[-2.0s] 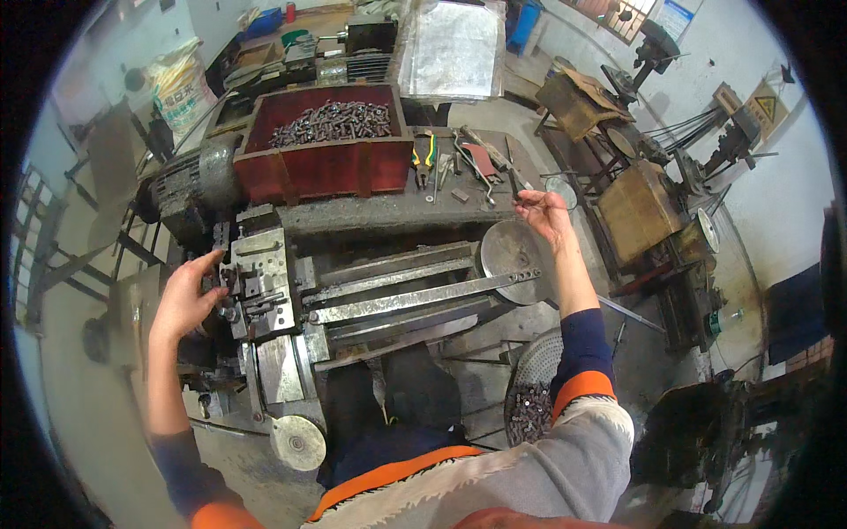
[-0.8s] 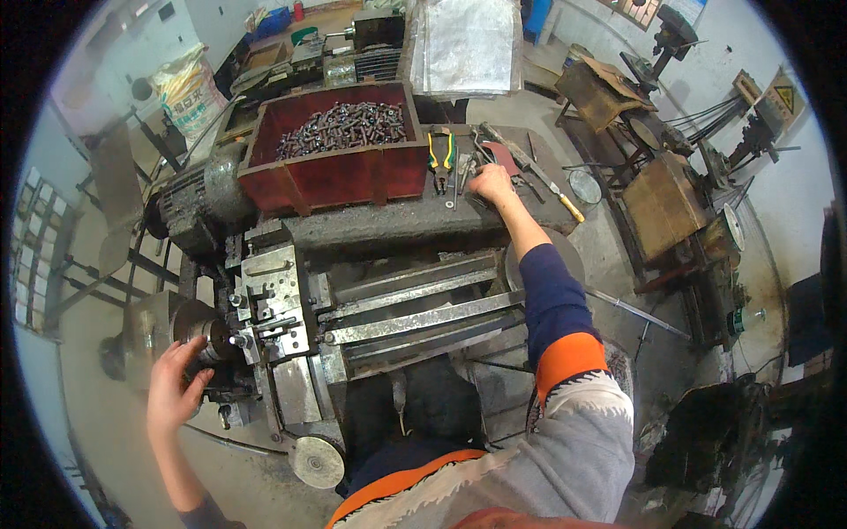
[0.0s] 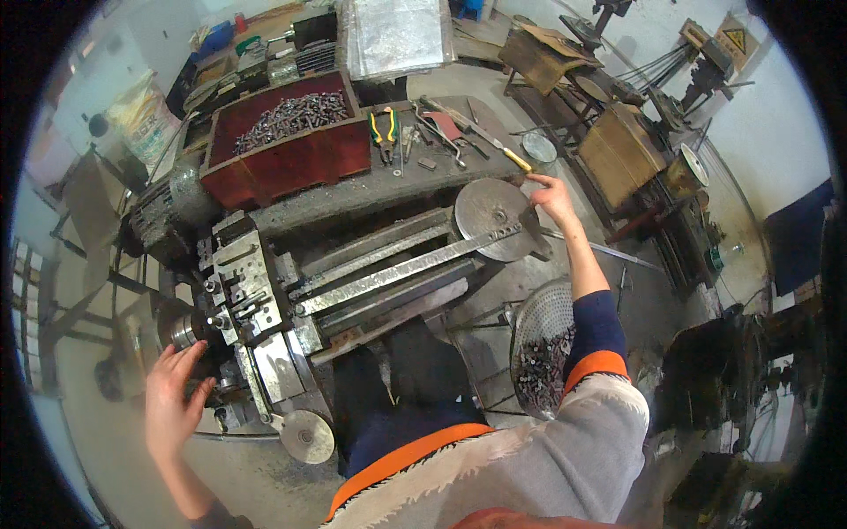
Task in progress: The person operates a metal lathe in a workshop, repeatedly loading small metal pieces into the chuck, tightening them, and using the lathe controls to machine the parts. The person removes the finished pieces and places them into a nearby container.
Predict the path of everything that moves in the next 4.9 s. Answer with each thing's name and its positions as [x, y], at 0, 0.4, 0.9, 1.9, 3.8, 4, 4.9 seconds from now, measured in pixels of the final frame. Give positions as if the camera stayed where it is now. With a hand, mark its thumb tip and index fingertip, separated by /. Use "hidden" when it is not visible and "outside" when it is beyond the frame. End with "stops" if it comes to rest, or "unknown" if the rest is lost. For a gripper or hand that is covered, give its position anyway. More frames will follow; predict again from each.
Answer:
lathe tool holder carriage: [246, 284] [246, 298] [255, 284] [263, 277] [257, 284] [256, 282] [254, 290]
left hand: [208, 385]/[200, 345] [240, 474]/[230, 437] outside [210, 317]/[200, 273] [227, 306]/[216, 261] [226, 307]/[216, 259] [226, 302]/[220, 253]
right hand: [533, 194]/[529, 184] [559, 220]/[558, 213] [565, 208]/[562, 209] [265, 258]/[262, 251] [270, 311]/[254, 298] [274, 308]/[256, 294] [282, 294]/[263, 284]

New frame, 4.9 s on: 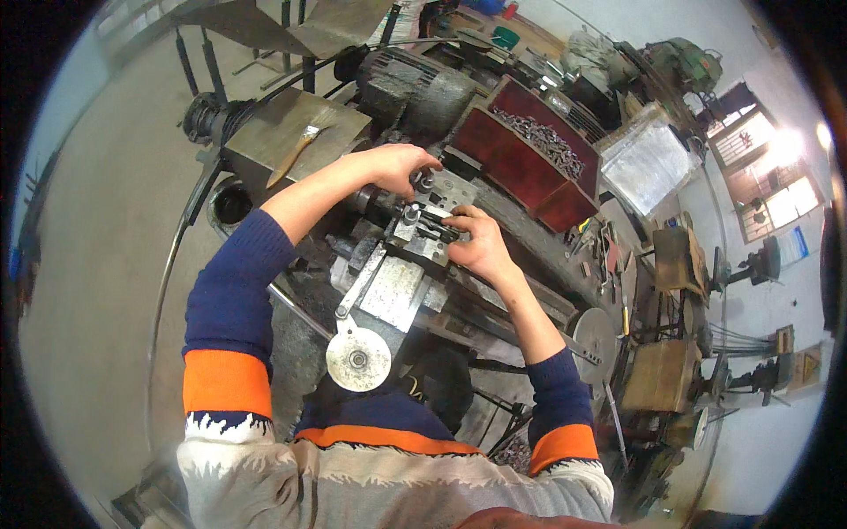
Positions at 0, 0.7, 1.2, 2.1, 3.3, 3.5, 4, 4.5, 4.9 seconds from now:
left hand: [407, 200]/[439, 166] [390, 195]/[426, 163] [388, 192]/[422, 160] [380, 183]/[398, 151] [402, 176]/[384, 169] [409, 183]/[385, 174] [417, 186]/[400, 173] [270, 269]/[280, 250] [285, 263]/[290, 249]
right hand: [454, 246]/[446, 223] [452, 353]/[452, 326] [432, 370]/[428, 347] [426, 369]/[421, 347] [420, 366]/[414, 346] [422, 365]/[418, 347] [438, 372]/[429, 353] [530, 370]/[528, 344] [572, 271]/[565, 248]

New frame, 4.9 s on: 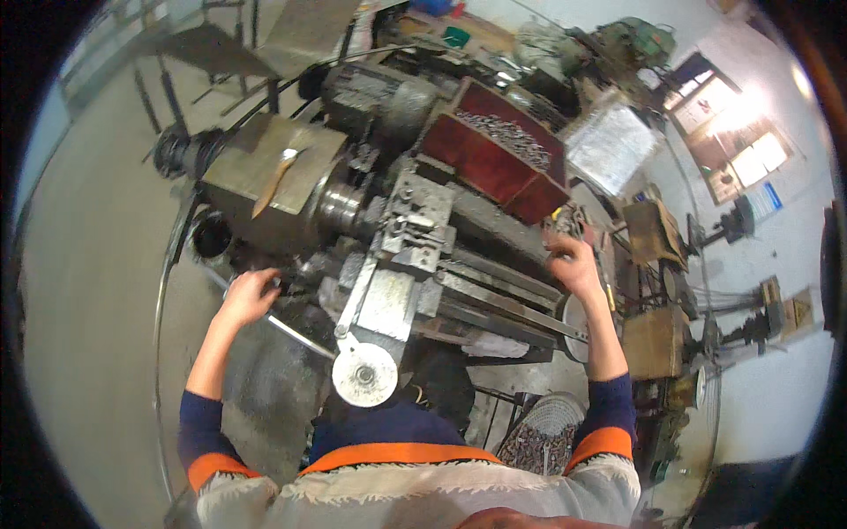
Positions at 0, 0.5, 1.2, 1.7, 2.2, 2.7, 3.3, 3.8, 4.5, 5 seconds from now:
long thin chuck clamping lever: [164, 284] [164, 284] [164, 284] [164, 284] [164, 284] [164, 284] [164, 284] [165, 300] [124, 287] [122, 266]
small metal workpiece: hidden hidden hidden [525, 430] [537, 385] [426, 324] [369, 222] [363, 218] [373, 212] [368, 211]
left hand: [275, 290]/[278, 275] [274, 289]/[274, 275] [259, 270]/[259, 259] [257, 264]/[256, 255] [332, 301]/[334, 288] [426, 326]/[426, 335] [249, 276]/[245, 257] [169, 373]/[157, 368] [103, 326]/[103, 321] [104, 295]/[105, 286]
right hand: [556, 261]/[546, 240] [563, 194]/[558, 181] [543, 433]/[544, 429] [521, 440]/[527, 437] [532, 407]/[532, 391] [439, 365]/[427, 341] [390, 251]/[383, 233] [374, 227]/[371, 217] [377, 222]/[381, 215] [378, 224]/[380, 213]

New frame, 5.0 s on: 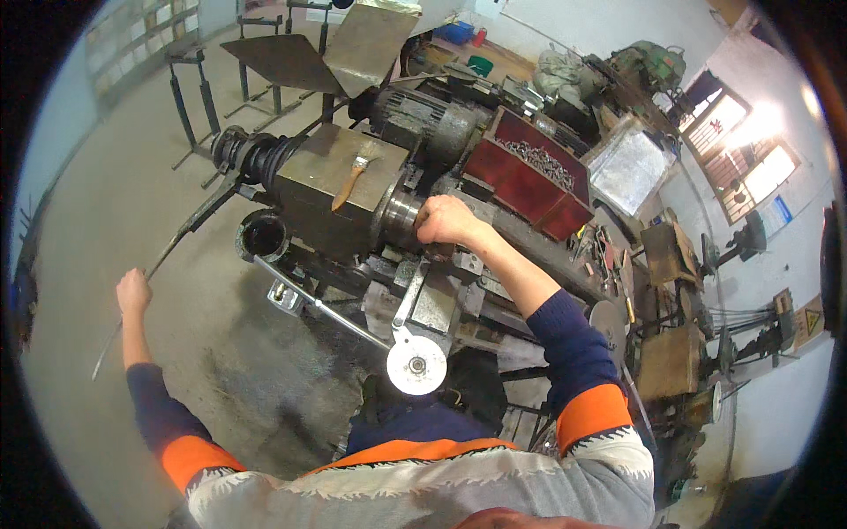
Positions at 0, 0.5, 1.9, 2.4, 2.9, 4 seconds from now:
chrome feed lever with small disc: [319, 304] [319, 304] [288, 365] [290, 370] [297, 363] [299, 361]
steel feed lever with large disc: [638, 403] [638, 403] [618, 403] [607, 403] stops
long thin chuck clamping lever: [164, 255] [175, 274] stops
left hand: [140, 282]/[141, 274] [253, 308]/[251, 296] [211, 336]/[203, 328] [212, 339]/[199, 330] [217, 333]/[205, 323] [217, 329]/[206, 320]
right hand: [427, 231]/[429, 222] [603, 326]/[603, 311] [611, 416]/[617, 412] [598, 427]/[603, 423] [601, 420]/[605, 420] [606, 417]/[611, 421]

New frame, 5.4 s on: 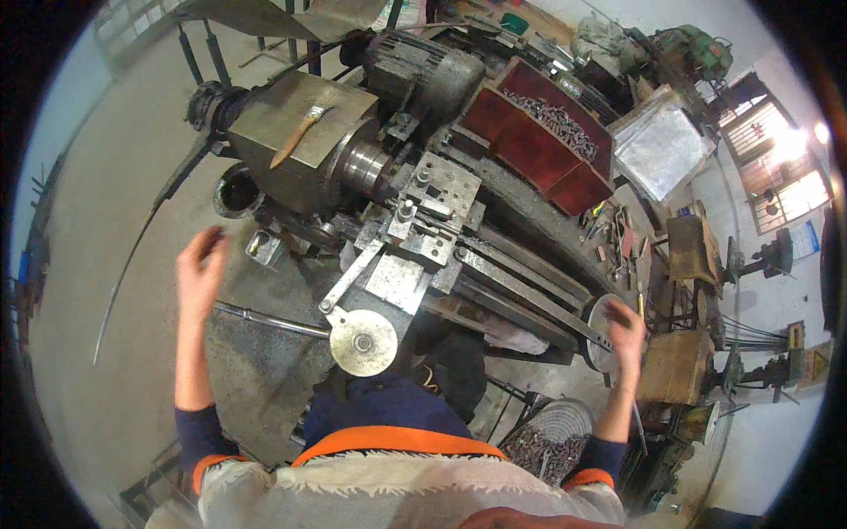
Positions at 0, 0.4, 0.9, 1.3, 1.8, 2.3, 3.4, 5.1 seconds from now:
left hand: [222, 248]/[219, 234] [379, 193]/[382, 185] [388, 196]/[390, 190] [385, 195]/[390, 189] [386, 193]/[390, 189] [384, 193]/[391, 190] [390, 194]/[392, 187] [391, 192]/[399, 188]
right hand: [609, 326]/[610, 305] [457, 244]/[444, 219] [452, 241]/[443, 220] [444, 236]/[442, 224] [440, 235]/[441, 223] [440, 236]/[436, 217] stops

